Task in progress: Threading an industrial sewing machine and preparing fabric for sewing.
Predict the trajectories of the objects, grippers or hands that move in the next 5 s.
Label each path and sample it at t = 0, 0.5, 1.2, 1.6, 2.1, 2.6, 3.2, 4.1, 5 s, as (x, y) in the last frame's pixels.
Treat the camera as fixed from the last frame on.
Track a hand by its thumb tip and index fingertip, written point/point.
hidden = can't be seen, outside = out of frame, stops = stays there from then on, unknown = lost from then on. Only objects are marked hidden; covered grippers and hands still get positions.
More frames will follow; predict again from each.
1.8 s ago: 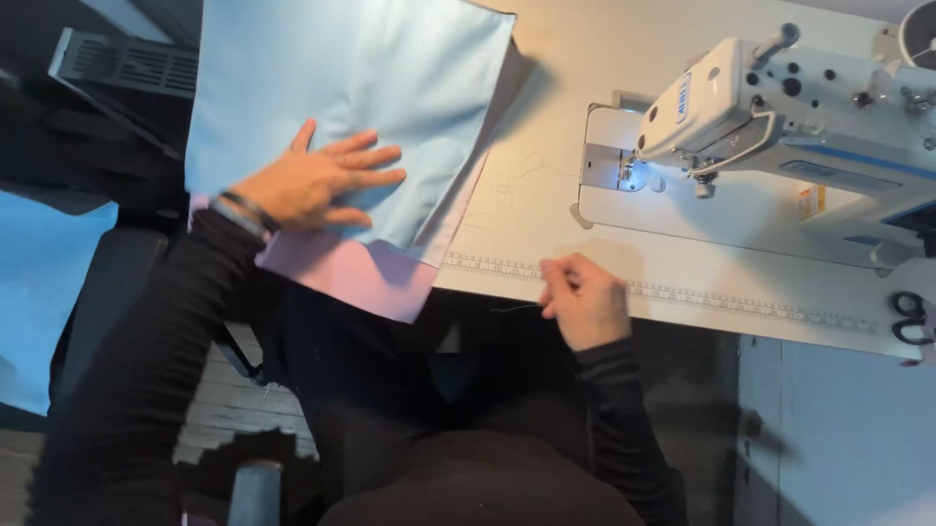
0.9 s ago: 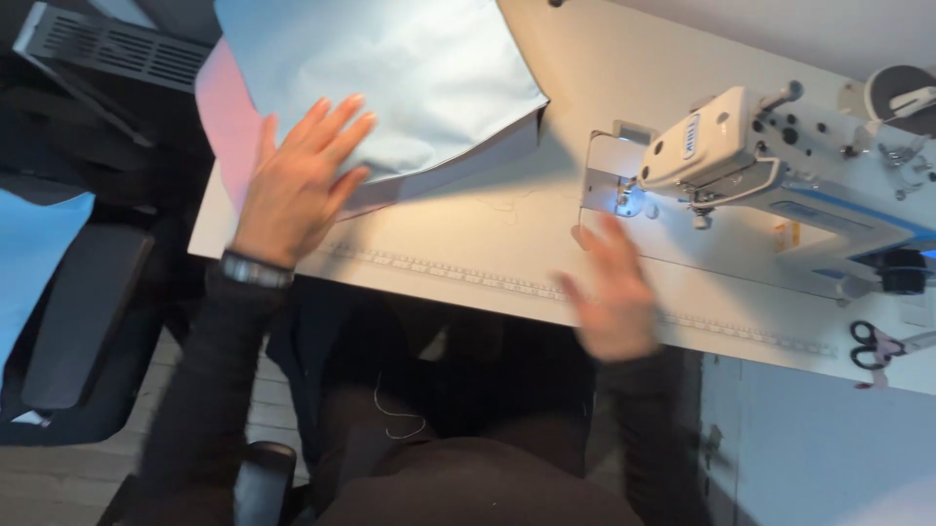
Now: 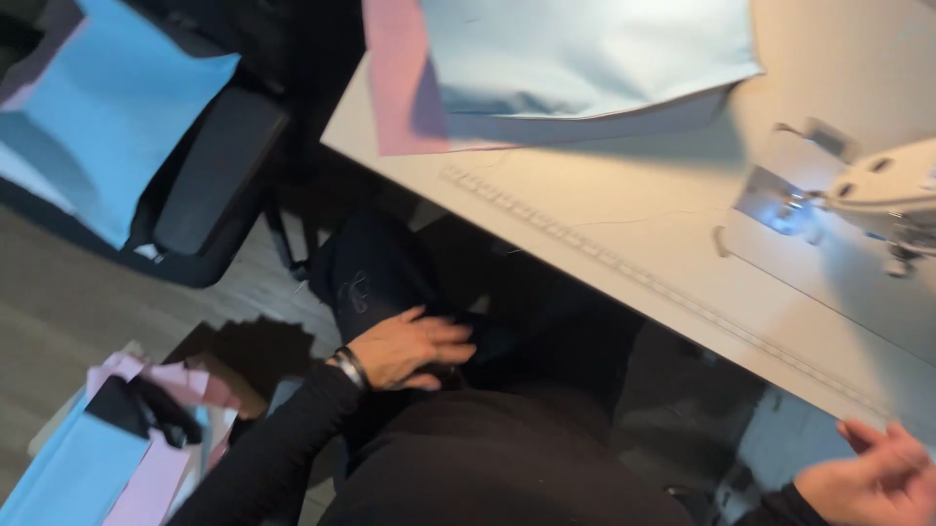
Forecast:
black-handled scissors: outside outside outside outside outside outside (924, 407) (659, 273) (570, 222)
loose thread scrap: (357, 292) (378, 296) hidden hidden hidden hidden hidden hidden hidden
left hand: (449, 371)/(472, 327) (358, 272)/(358, 264) (245, 351)/(243, 335) unknown
right hand: (894, 445)/(876, 428) (789, 413)/(787, 399) (629, 403)/(662, 404) (674, 458)/(684, 458) (638, 417)/(652, 410) outside outside (665, 328)/(692, 299) (593, 257)/(609, 250)

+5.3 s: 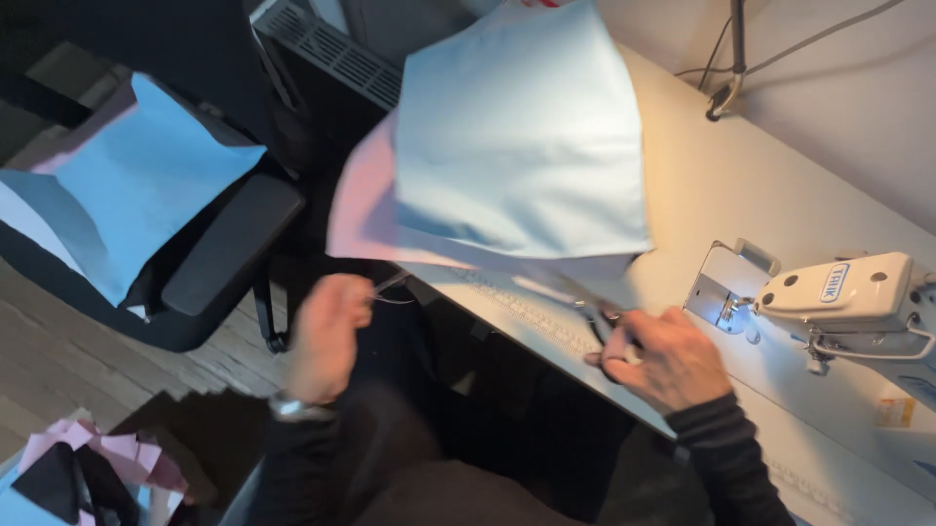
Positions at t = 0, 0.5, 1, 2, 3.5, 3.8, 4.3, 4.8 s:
light blue and pink fabric bag: (507, 146) (507, 146) (507, 146) (507, 146) (495, 148) (487, 142) stops
black-handled scissors: (597, 311) (647, 277) (583, 322) (517, 305) (490, 226) (477, 214) (481, 216) (502, 229)
left hand: (350, 285)/(363, 287) (365, 269)/(375, 273) (437, 325)/(450, 338) (423, 357)/(430, 373) (413, 172)/(410, 165) (409, 167)/(407, 163) (406, 170)/(405, 162) (411, 192)/(420, 176)
right hand: (592, 360)/(608, 308) (623, 311)/(672, 323) (606, 363)/(625, 356) (550, 342)/(564, 324) (528, 249)/(541, 244) (512, 233)/(528, 234) (523, 235)/(534, 239) (532, 255)/(551, 258)

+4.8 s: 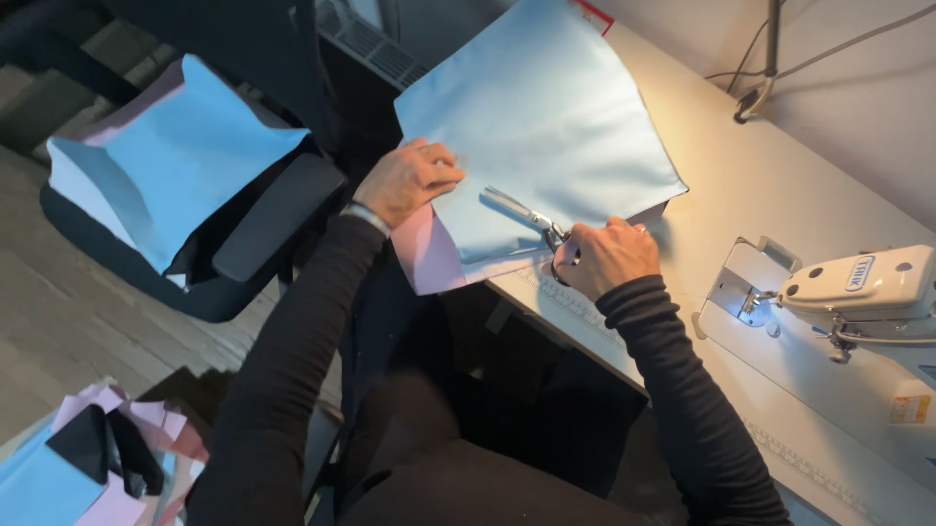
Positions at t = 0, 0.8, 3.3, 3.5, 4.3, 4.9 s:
black-handled scissors: (541, 224) (522, 213) (744, 157) (769, 193) (609, 341) (535, 341)
left hand: (452, 187)/(461, 173) (462, 170)/(451, 165) unknown
right hand: (564, 254)/(582, 258) (559, 242)/(573, 246) (706, 189)/(722, 211) (715, 231)/(735, 257) (592, 386)/(615, 392) (526, 390)/(557, 394)

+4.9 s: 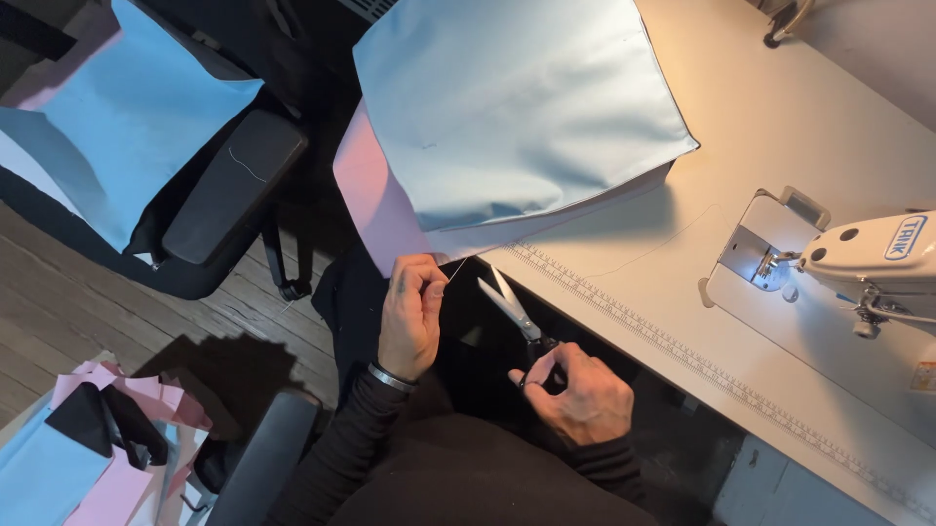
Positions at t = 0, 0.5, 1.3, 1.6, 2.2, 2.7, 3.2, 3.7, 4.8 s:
light blue and pink fabric bag: (512, 120) (512, 120) (495, 131) (487, 80) (445, 88) stops
black-handled scissors: (525, 323) (505, 310) (707, 406) outside outside outside stops
left hand: (444, 281)/(439, 279) (449, 286)/(444, 283) (521, 282)/(528, 237) (543, 205)/(561, 153) (386, 236)/(402, 210) (810, 326)/(854, 310) (886, 329)/(933, 324) (874, 317)/(888, 302) (865, 295)/(903, 290)
right hand: (519, 373)/(552, 374) (520, 336)/(543, 341) (688, 418)/(696, 433) outside outside outside outside outside outside

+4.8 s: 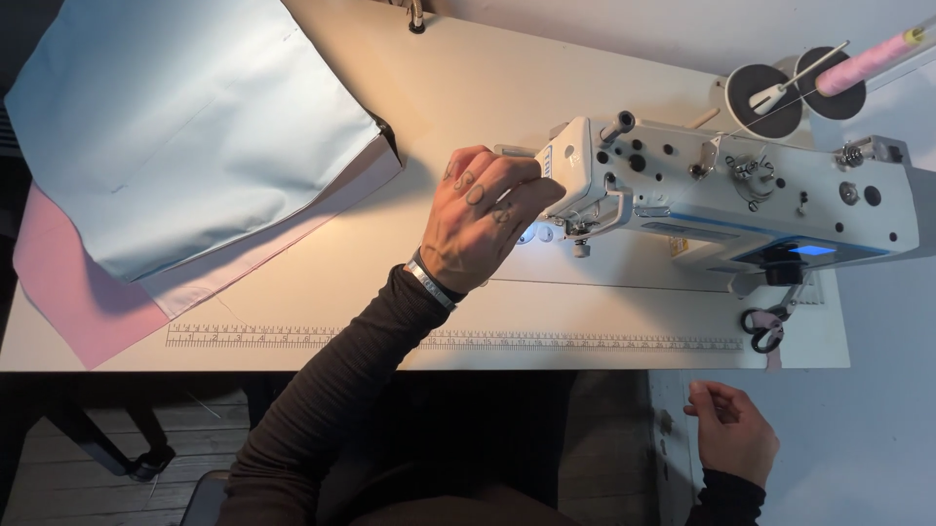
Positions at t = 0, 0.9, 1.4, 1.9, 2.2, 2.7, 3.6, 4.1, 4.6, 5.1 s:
sewing machine needle thread: hidden hidden (549, 200) (506, 210) (504, 220) (502, 238) (503, 266) (531, 246) (550, 232) (556, 233)
left hand: (545, 202)/(557, 187) (543, 208)/(542, 194) (537, 200)/(529, 191) (495, 219)/(496, 215) (477, 215)/(477, 208) (479, 231)/(478, 234) (471, 255)/(485, 240) (524, 231)/(518, 223) (546, 216)/(546, 211) (551, 214)/(559, 205)
right hand: (698, 385)/(702, 389) (694, 388)/(701, 391) (683, 379)/(691, 382) (685, 382)/(692, 383) (690, 366)/(698, 366) (594, 337)/(604, 322) (547, 259)/(525, 267) (516, 261)/(503, 269) (527, 247)/(516, 247) (534, 250)/(525, 267)

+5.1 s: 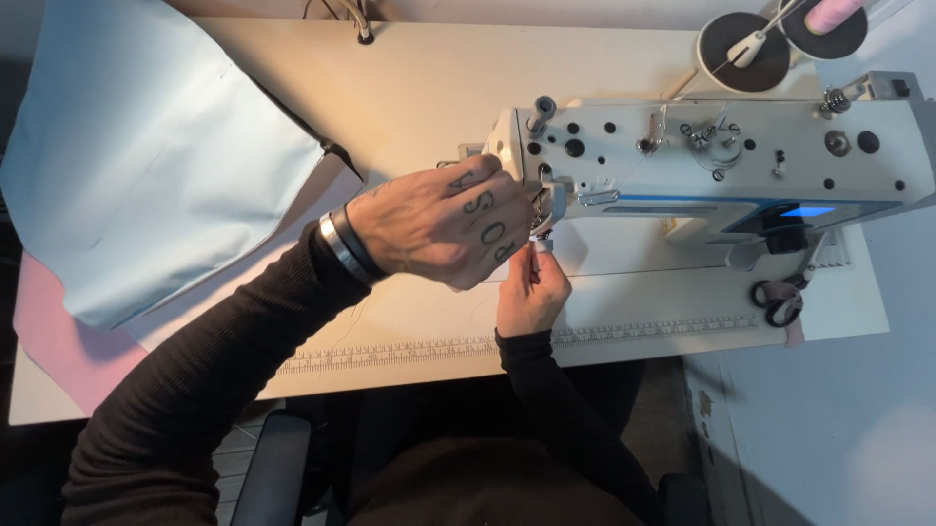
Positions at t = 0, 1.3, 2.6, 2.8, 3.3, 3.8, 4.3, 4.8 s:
sewing machine needle thread: (531, 231) (489, 218) (539, 448) (520, 475) (549, 436) (560, 415) (536, 394) (520, 418)
left hand: (508, 217)/(516, 206) (458, 211)/(447, 226) (523, 445)/(520, 437) (512, 473)/(506, 472) (534, 433)/(531, 428) (542, 421)/(541, 412) (528, 394)/(524, 392) (507, 418)/(504, 419)
right hand: (520, 247)/(514, 266) (500, 212)/(498, 227) (621, 404)/(611, 391) (623, 419)/(614, 398) (676, 395)/(695, 376) (579, 404)/(580, 406) (769, 310)/(775, 316) (773, 304)/(806, 325)

